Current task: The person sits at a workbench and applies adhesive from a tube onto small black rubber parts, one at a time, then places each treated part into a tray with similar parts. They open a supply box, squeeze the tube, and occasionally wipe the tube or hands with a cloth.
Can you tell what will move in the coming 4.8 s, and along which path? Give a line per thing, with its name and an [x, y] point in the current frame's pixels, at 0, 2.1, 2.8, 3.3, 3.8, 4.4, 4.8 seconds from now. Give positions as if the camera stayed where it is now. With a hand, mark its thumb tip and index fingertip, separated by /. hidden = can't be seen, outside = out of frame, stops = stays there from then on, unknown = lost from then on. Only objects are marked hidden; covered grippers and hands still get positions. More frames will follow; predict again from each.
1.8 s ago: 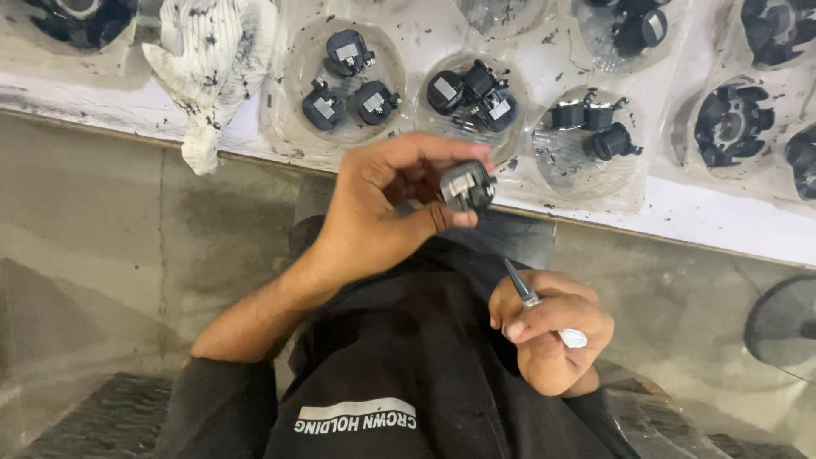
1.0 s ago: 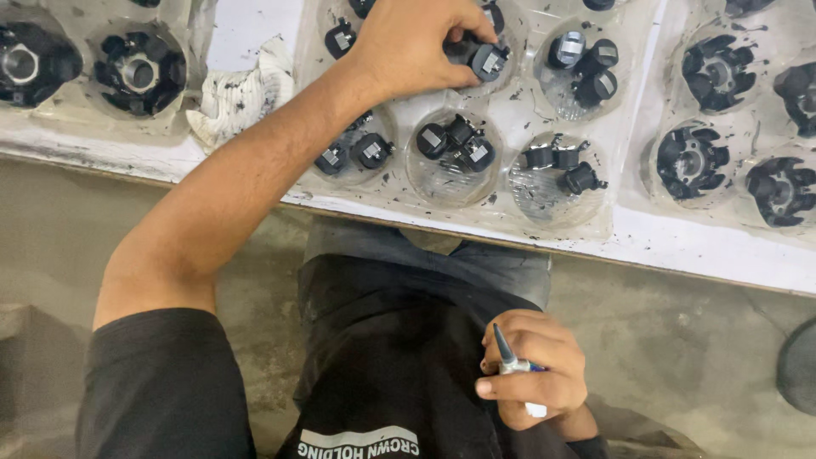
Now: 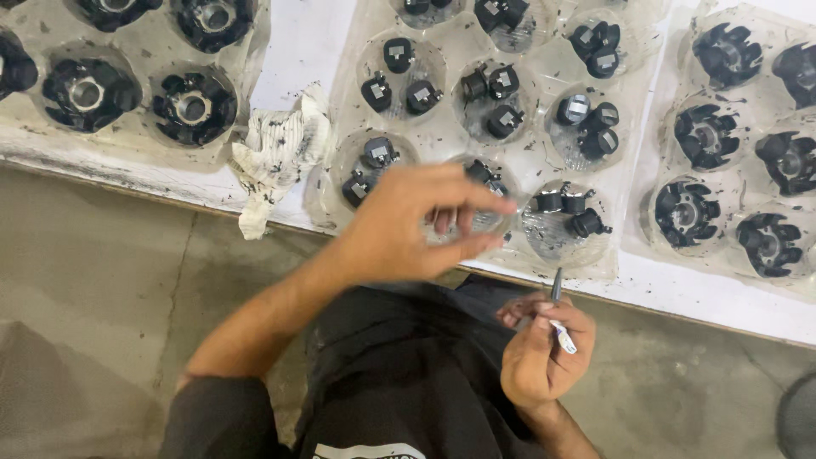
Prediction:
blue metal folding chair: hidden [243, 400] [267, 404] [242, 431] outside hidden hidden
left hand: [485, 248]/[499, 212] [93, 154]/[82, 159] [324, 299]/[315, 291] [315, 257]/[309, 250] [254, 306]/[246, 304] [26, 457]/outside outside
right hand: [538, 321]/[555, 309] [355, 285]/[345, 277] [371, 293]/[361, 283] [442, 252]/[428, 239] [391, 151]/[352, 110] outside outside

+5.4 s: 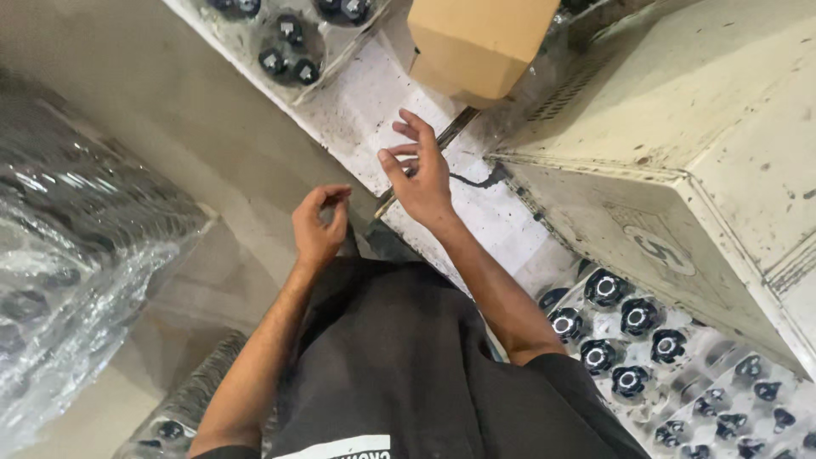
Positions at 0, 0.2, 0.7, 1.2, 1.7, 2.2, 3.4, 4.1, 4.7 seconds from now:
cardboard supply box: [478, 45] [478, 45] [518, 44] [510, 42] outside outside outside [507, 37] [509, 61]
small clear plastic bag: hidden hidden outside [457, 30] [454, 14] outside outside stops
left hand: [343, 198]/[344, 188] [364, 154]/[366, 143] [405, 21]/outside [449, 44]/[447, 45] [437, 27]/[439, 26] [435, 42]/[428, 42] [501, 50]/[504, 44] [507, 26]/[508, 31] [474, 76]/[486, 70]
right hand: [381, 159]/[400, 119] [365, 115]/[410, 63] [460, 21]/[547, 15] [458, 52]/[469, 42] [452, 71]/[441, 67] [453, 74]/[453, 81] [507, 61]/[509, 58] [498, 59]/[499, 55] [497, 51]/[498, 46]

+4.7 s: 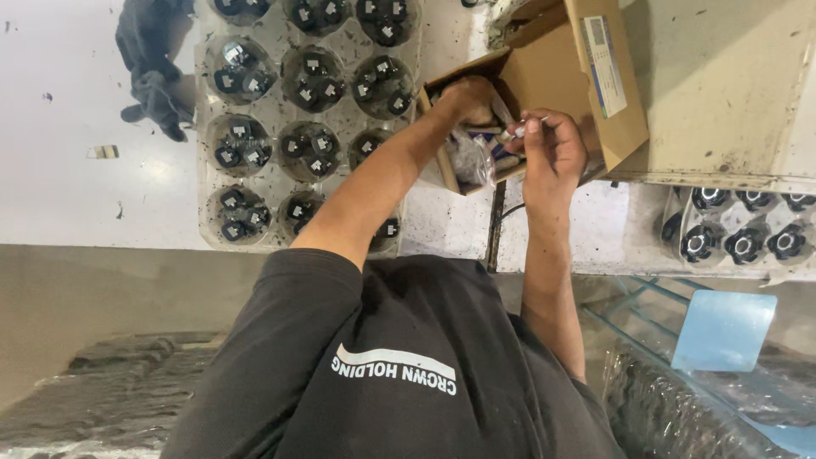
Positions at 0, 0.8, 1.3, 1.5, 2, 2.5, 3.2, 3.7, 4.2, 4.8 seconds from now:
full blue and white adhesive tube: hidden [414, 186] [447, 234] [471, 218] stops
cardboard supply box: [523, 102] [416, 183] stops
translucent plastic nozzle: [519, 131] hidden hidden hidden [460, 278] [399, 276] [481, 256] [536, 242] [541, 250] [524, 254]
small metal cutter blade: [103, 152] [103, 152] [103, 152] [103, 152] hidden hidden [448, 262] [532, 280] [563, 271] [542, 264]
small white tube cap: hidden [420, 224] [445, 235] [456, 240] [476, 249] stops
left hand: [495, 124]/[496, 110] [415, 166]/[416, 162] [448, 228]/[445, 218] [451, 253]/[442, 223] [192, 206]/[182, 202] [110, 129]/[90, 132] [444, 270]/[444, 252] [532, 287]/[537, 269] [536, 248]/[532, 241] [505, 260]/[524, 253]
right hand: [533, 122]/[528, 117] [496, 233]/[491, 238] [445, 262]/[468, 265] [461, 233]/[484, 235] [465, 263]/[452, 263] [409, 269]/[403, 263] [521, 256]/[530, 248] [528, 286]/[544, 270] [556, 266]/[570, 264] [542, 273]/[548, 266]

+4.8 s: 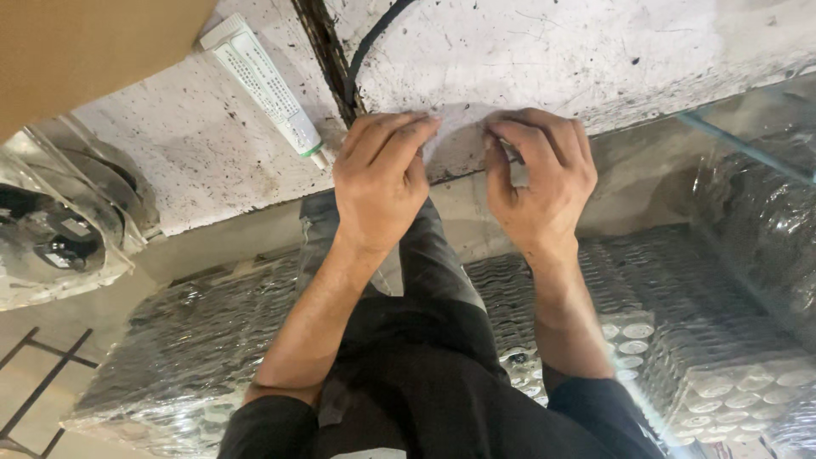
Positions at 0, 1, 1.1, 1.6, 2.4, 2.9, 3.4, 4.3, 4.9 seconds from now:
full blue and white adhesive tube: [264, 87] [264, 87] [264, 87] [264, 87] [264, 87] [264, 87] [264, 87] [303, 281] outside
translucent plastic nozzle: [437, 119] [434, 137] [433, 135] [436, 134] [434, 131] [435, 135] [341, 202] hidden hidden
small metal cutter blade: [491, 125] [448, 134] [445, 134] [446, 134] [441, 136] [450, 151] [397, 107] hidden hidden
small white tube cap: [320, 159] [320, 159] [320, 159] [320, 159] [320, 159] [320, 159] [320, 159] [264, 265] hidden
left hand: [410, 143]/[433, 118] [429, 148]/[427, 147] [428, 148]/[427, 145] [429, 147]/[426, 146] [421, 151]/[429, 142] [424, 143]/[424, 144] [332, 209]/[334, 199] [275, 316]/[254, 322] outside
right hand: [501, 139]/[501, 126] [473, 145]/[465, 145] [474, 146]/[466, 146] [472, 142]/[464, 146] [466, 142]/[454, 144] [473, 155]/[460, 154] [414, 108]/[420, 81] [306, 268]/[299, 261] [208, 374]/[221, 449]

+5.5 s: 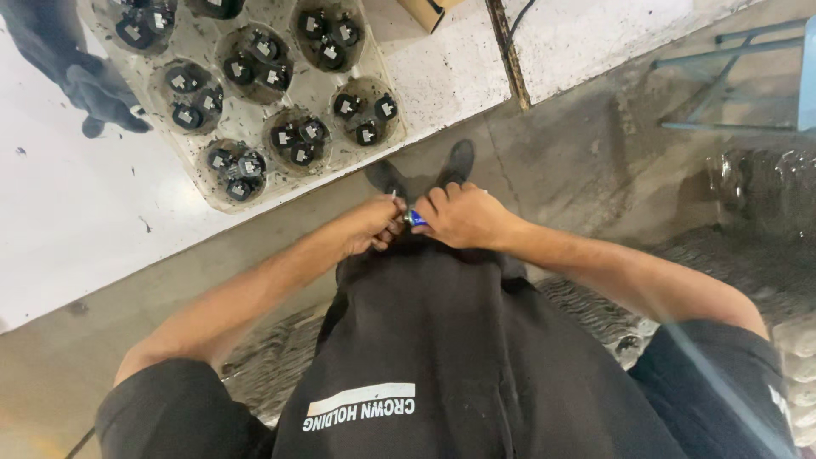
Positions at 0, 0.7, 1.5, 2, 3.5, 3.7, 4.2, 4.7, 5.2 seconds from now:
full blue and white adhesive tube: [420, 219] [537, 249] [639, 256] outside outside outside outside outside outside
translucent plastic nozzle: [394, 196] [439, 165] [602, 190] outside outside outside outside outside outside
left hand: [403, 208]/[401, 209] [473, 153]/[466, 157] [610, 192]/[611, 195] outside outside outside outside outside outside
right hand: [418, 229]/[434, 204] [529, 245]/[530, 249] [631, 248]/[623, 247] outside outside outside outside outside outside

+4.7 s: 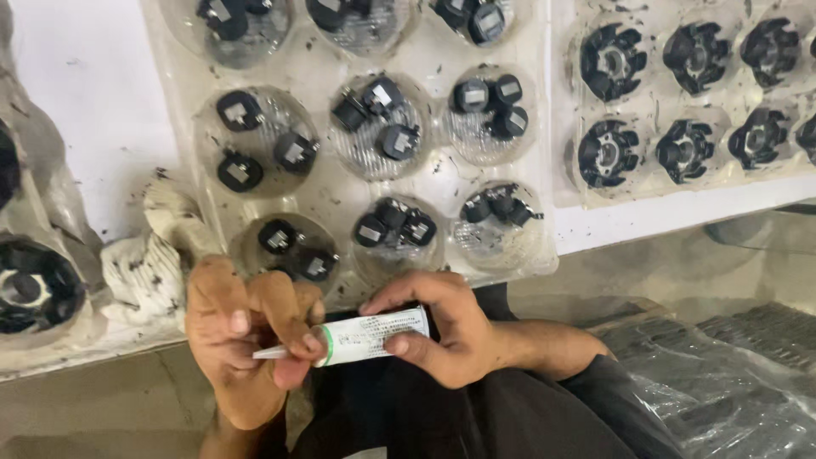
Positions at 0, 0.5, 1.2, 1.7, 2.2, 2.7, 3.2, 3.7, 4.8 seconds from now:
black round part with label: [351, 112] [351, 112] [351, 112] [351, 112] [375, 211] [405, 336] [395, 332] [396, 325] [395, 297]
full blue and white adhesive tube: [372, 337] [393, 381] [518, 283] [531, 282] [541, 269] [531, 308] [512, 313] [510, 306] [507, 306]
translucent plastic nozzle: [277, 352] [314, 383] [515, 255] [530, 252] [536, 238] [465, 284] [444, 281] [451, 279] [448, 275]
left hand: [294, 366]/[242, 325] [344, 399]/[289, 360] [255, 240]/[259, 229] [334, 102]/[304, 80] unknown
right hand: [393, 340]/[379, 303] [411, 373]/[378, 371] [534, 311]/[527, 275] [540, 302]/[535, 273] [547, 293]/[554, 263] [525, 318]/[563, 311] [518, 304]/[544, 330] [534, 300]/[546, 333] [529, 299]/[537, 332]

